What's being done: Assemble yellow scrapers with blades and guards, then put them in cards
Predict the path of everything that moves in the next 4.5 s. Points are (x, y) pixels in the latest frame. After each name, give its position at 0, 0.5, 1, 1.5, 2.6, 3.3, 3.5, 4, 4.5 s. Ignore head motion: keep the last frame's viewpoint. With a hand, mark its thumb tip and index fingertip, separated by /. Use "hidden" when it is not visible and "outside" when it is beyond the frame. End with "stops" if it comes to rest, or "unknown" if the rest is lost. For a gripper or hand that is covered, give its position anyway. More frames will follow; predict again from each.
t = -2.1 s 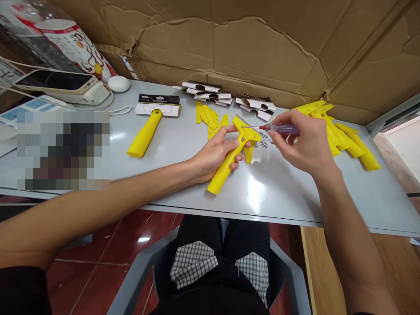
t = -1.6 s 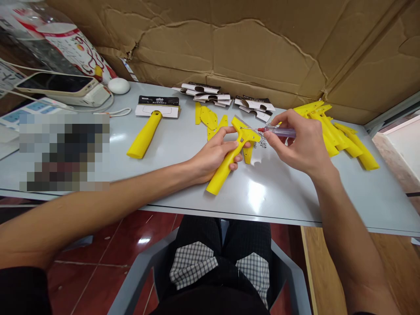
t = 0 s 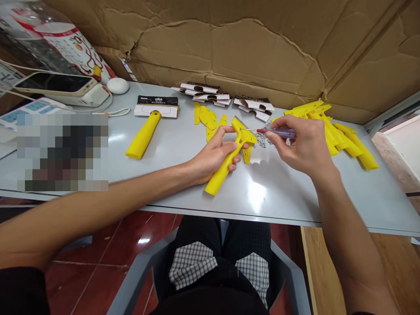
yellow scraper with blade: (230, 157) (229, 157) (224, 146) (226, 146) (233, 149) (229, 143) (226, 136) (219, 117) (204, 104)
small purple-handled screwdriver: (272, 131) (274, 135) (268, 150) (268, 151) (274, 160) (273, 156) stops
black and white packaging card: (252, 103) (252, 103) (252, 103) (252, 103) (252, 103) (253, 102) (257, 104) (258, 102) (245, 133)
left hand: (241, 144)/(237, 133) (240, 142)/(238, 129) (239, 130)/(234, 123) (238, 130)/(235, 124) (241, 130)/(236, 128) (238, 125)/(233, 123) (235, 116)/(228, 116) (222, 93)/(215, 99) (200, 76)/(195, 84)
right hand: (267, 133)/(268, 133) (275, 139)/(262, 135) (271, 152)/(266, 153) (269, 154)/(263, 153) (264, 154)/(265, 145) (266, 105)/(273, 106) (261, 109)/(271, 107) (269, 103)/(275, 95) (261, 142)/(272, 140)

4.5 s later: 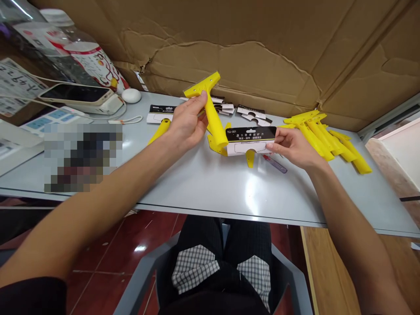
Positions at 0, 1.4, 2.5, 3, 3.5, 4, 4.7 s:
yellow scraper with blade: (212, 114) (228, 129) (245, 160) (240, 154) (247, 165) (251, 174) (247, 174)
black and white packaging card: (251, 140) (241, 154) (250, 132) (243, 125) (244, 133) (250, 147) (249, 150)
left hand: (210, 90)/(205, 96) (231, 121)/(211, 105) (242, 126)/(241, 118) (243, 129)/(230, 120) (241, 137)/(231, 123) (243, 154)/(251, 157) (238, 161)/(247, 157)
right hand: (264, 148)/(274, 146) (253, 151)/(265, 151) (257, 136)/(271, 140) (254, 137)/(268, 126) (242, 172)/(254, 145) (253, 180)/(246, 164) (246, 178)/(245, 164)

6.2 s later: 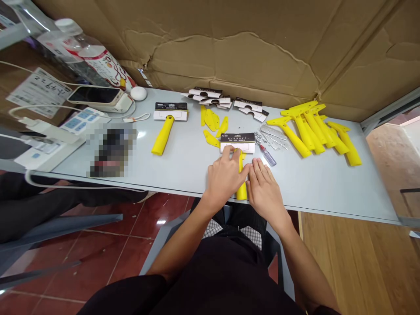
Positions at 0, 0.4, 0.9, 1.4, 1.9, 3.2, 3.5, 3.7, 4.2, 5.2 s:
yellow scraper with blade: (241, 166) (235, 154) (192, 134) (174, 130) (169, 129) (170, 137) stops
black and white packaging card: (238, 143) (241, 145) (196, 121) (173, 114) stops
yellow scraper handle: (302, 129) (302, 129) (302, 129) (302, 129) (302, 129) (298, 121) (298, 121) (300, 125) (288, 129) (244, 152)
flat yellow guard plate: (246, 150) (246, 150) (246, 150) (246, 150) (246, 150) hidden (235, 136) (235, 135) (236, 135) hidden
left hand: (246, 164)/(239, 151) (236, 164)/(242, 152) (196, 142)/(202, 129) (176, 133)/(182, 128) (184, 131)/(186, 123) unknown
right hand: (249, 181)/(249, 164) (248, 181)/(250, 164) (248, 181)/(249, 165) (249, 183)/(248, 164) (249, 182)/(248, 165) (291, 136)/(293, 133) (290, 131)/(296, 127) (296, 127)/(306, 119) (278, 129)/(292, 134) (240, 152)/(250, 161)

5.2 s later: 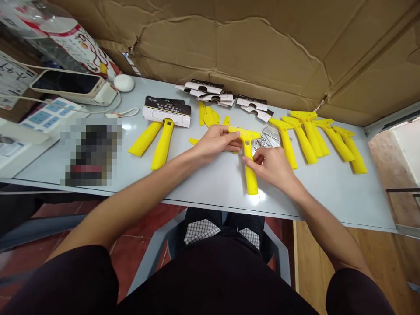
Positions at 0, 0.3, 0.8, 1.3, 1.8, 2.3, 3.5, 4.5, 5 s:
yellow scraper handle: (249, 159) (245, 160) (246, 162) (246, 164) (247, 165) (248, 166) stops
silver metal blade: hidden hidden hidden hidden (273, 134) (270, 135) (267, 136) (260, 137) (262, 139)
left hand: (242, 134)/(243, 138) (240, 136)/(243, 134) (241, 138)/(244, 135) (242, 139)/(246, 137) (244, 140)/(246, 143) (245, 141)/(247, 143) (246, 142)/(247, 144) (247, 142)/(249, 144) (248, 144)/(250, 146)
right hand: (244, 158)/(254, 167) (263, 152)/(266, 155) (283, 144)/(282, 146) (293, 140)/(292, 137) (284, 140)/(282, 146) (283, 140)/(280, 145) (280, 143)/(275, 143) (269, 142)/(265, 143) (269, 143)/(264, 137)

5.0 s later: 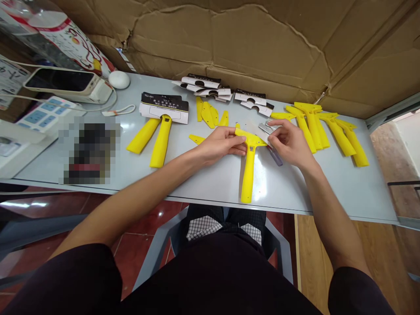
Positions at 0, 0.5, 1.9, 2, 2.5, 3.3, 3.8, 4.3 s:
yellow scraper handle: (249, 163) (249, 164) (251, 174) (251, 174) (249, 165) stops
silver metal blade: (261, 134) (270, 135) (259, 146) (258, 145) (251, 135) stops
left hand: (248, 139)/(250, 141) (248, 139)/(251, 141) (251, 144)/(252, 150) (250, 141)/(251, 149) (242, 133)/(247, 137) (241, 133)/(246, 135) (241, 134)/(246, 135) (240, 134)/(243, 128)
right hand: (269, 138)/(264, 131) (275, 147)/(268, 130) (256, 140)/(254, 141) (255, 141)/(252, 142) (262, 138)/(263, 136) (261, 137)/(265, 136) (261, 135)/(265, 134) (260, 138)/(263, 135)

